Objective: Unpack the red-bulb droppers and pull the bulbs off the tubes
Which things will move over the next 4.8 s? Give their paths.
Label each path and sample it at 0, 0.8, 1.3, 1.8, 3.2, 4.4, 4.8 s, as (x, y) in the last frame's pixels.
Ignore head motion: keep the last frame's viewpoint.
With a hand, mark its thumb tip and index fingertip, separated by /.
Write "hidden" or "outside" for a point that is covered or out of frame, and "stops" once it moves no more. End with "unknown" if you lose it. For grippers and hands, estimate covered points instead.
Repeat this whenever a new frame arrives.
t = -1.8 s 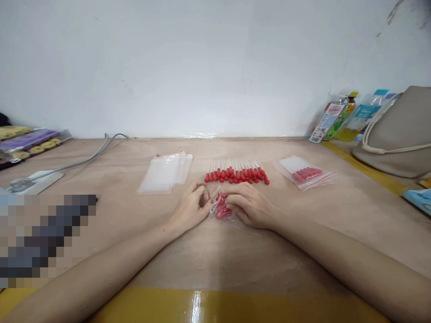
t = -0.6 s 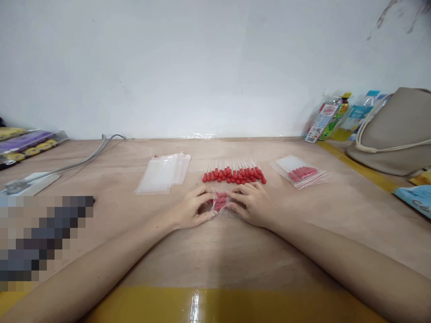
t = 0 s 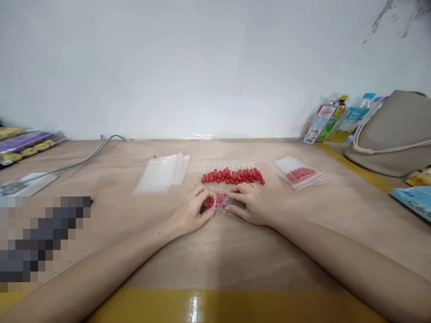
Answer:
bunch of red-bulb droppers: (213, 202) (181, 183) (192, 168) (198, 175) stops
bunch of red-bulb droppers: hidden (220, 198) (220, 198) (220, 198) (185, 190) hidden hidden
left hand: (212, 208)/(217, 203) (173, 184)/(174, 177) (189, 174)/(185, 170) (199, 176)/(194, 176) (179, 192)/(179, 186) (208, 202)/(211, 189) (207, 207)/(209, 196)
right hand: (228, 209)/(225, 196) (232, 221)/(224, 196) (232, 221)/(224, 196) (231, 221)/(224, 196) (233, 228)/(221, 199) (237, 232)/(222, 199) (244, 200)/(237, 187)

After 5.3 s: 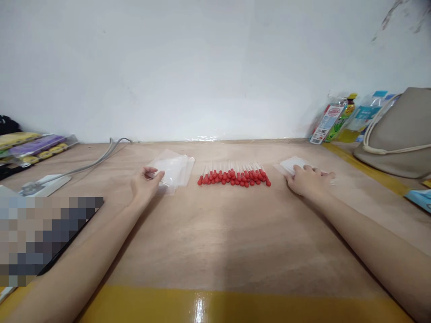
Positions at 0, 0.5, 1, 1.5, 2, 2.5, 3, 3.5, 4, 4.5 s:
clear zip bag: (298, 168) (294, 152) (228, 209) (219, 211) (217, 218) (219, 212) (218, 211) (217, 210) (212, 208) (218, 206)
left hand: (166, 172)/(158, 172) (170, 172)/(162, 168) (226, 226)/(231, 199) (212, 232)/(224, 200) (232, 206)/(239, 204) (235, 204)/(233, 207) (229, 198)/(231, 203) (230, 201)/(229, 208) (219, 192)/(227, 192) (215, 213)/(218, 190)
right hand: (289, 174)/(294, 173) (291, 159)/(284, 156) (232, 212)/(229, 205) (234, 208)/(239, 215) (231, 210)/(239, 215) (232, 205)/(242, 214) (237, 202)/(236, 205) (240, 199)/(236, 208) (237, 202)/(233, 200) (229, 202)/(229, 200)

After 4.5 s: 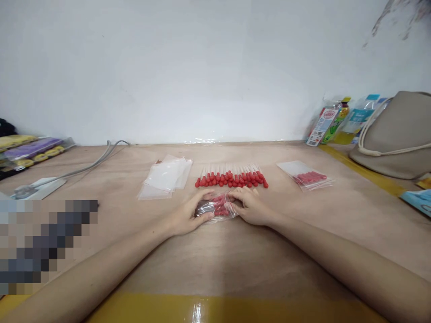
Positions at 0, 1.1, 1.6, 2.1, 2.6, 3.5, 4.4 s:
bunch of red-bulb droppers: (224, 199) (230, 196) (261, 161) (235, 175) hidden hidden hidden
bunch of red-bulb droppers: (218, 211) (218, 211) (218, 211) (218, 211) (218, 211) (232, 200) (276, 166)
left hand: (212, 215)/(216, 192) (213, 216)/(216, 200) stops
right hand: (227, 205)/(227, 202) (233, 203)/(232, 195) (266, 154)/(265, 152) (237, 181)/(235, 174) (233, 209)/(233, 207) (236, 204)/(235, 197) (275, 169)/(275, 162)

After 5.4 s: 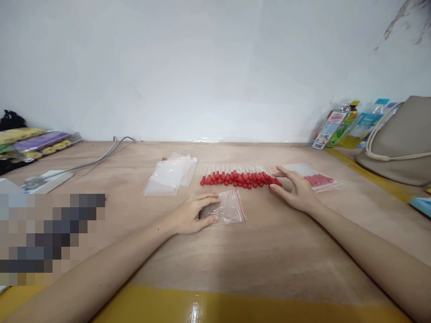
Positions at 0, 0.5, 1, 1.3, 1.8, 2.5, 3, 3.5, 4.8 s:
clear zip bag: (225, 207) (221, 210) (214, 207) (174, 170) (170, 176) stops
clear zip bag: (310, 176) (310, 176) (310, 176) (309, 174) (305, 151) (230, 228) (236, 209) stops
left hand: (217, 219)/(222, 200) (214, 216)/(218, 200) (201, 194)/(197, 195) (165, 174)/(164, 168) (193, 183)/(191, 177) (225, 212)/(227, 204) (220, 205)/(216, 191) (223, 211)/(215, 189) (219, 202)/(223, 199)
right hand: (273, 186)/(275, 166) (243, 238)/(229, 219) (293, 175)/(294, 172) (303, 178)/(306, 185) (304, 162)/(297, 166) (239, 233)/(230, 212) (239, 226)/(231, 206) (221, 203)/(214, 205) (225, 200)/(223, 204)

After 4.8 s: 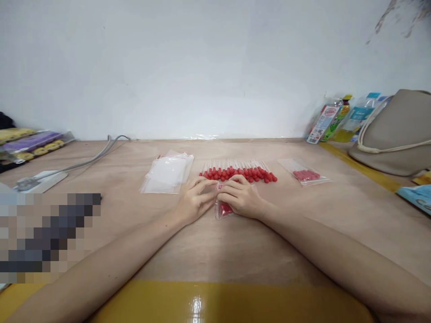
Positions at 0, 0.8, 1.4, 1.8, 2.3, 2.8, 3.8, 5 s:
bunch of red-bulb droppers: hidden hidden hidden hidden hidden hidden (216, 200) (194, 166)
left hand: (215, 197)/(220, 194) (211, 200)/(213, 207) (209, 199)/(216, 201) (215, 201)/(219, 201) (224, 209)/(229, 198) (217, 201)/(222, 198) (217, 204)/(218, 202) (192, 169)/(193, 167)
right hand: (221, 195)/(220, 199) (220, 201)/(221, 205) (231, 199)/(226, 196) (245, 208)/(241, 197) (243, 201)/(240, 195) (242, 202)/(240, 196) (242, 203)/(240, 196) (243, 206)/(238, 196)

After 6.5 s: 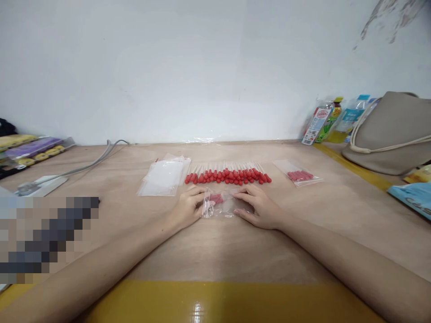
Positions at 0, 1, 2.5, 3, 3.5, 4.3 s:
clear zip bag: (223, 203) (221, 203) (221, 204) (222, 204) (223, 205) (215, 196)
bunch of red-bulb droppers: (219, 198) (206, 199) (196, 173) (196, 174) (195, 176) hidden
left hand: (212, 203)/(216, 197) (203, 201)/(205, 201) (199, 174)/(202, 171) (203, 176)/(203, 166) (210, 219)/(222, 206) (196, 196)/(195, 189)
right hand: (237, 211)/(232, 197) (237, 212)/(232, 198) (237, 212)/(233, 200) (238, 212)/(233, 200) (237, 215)/(230, 197) (293, 170)/(300, 166)

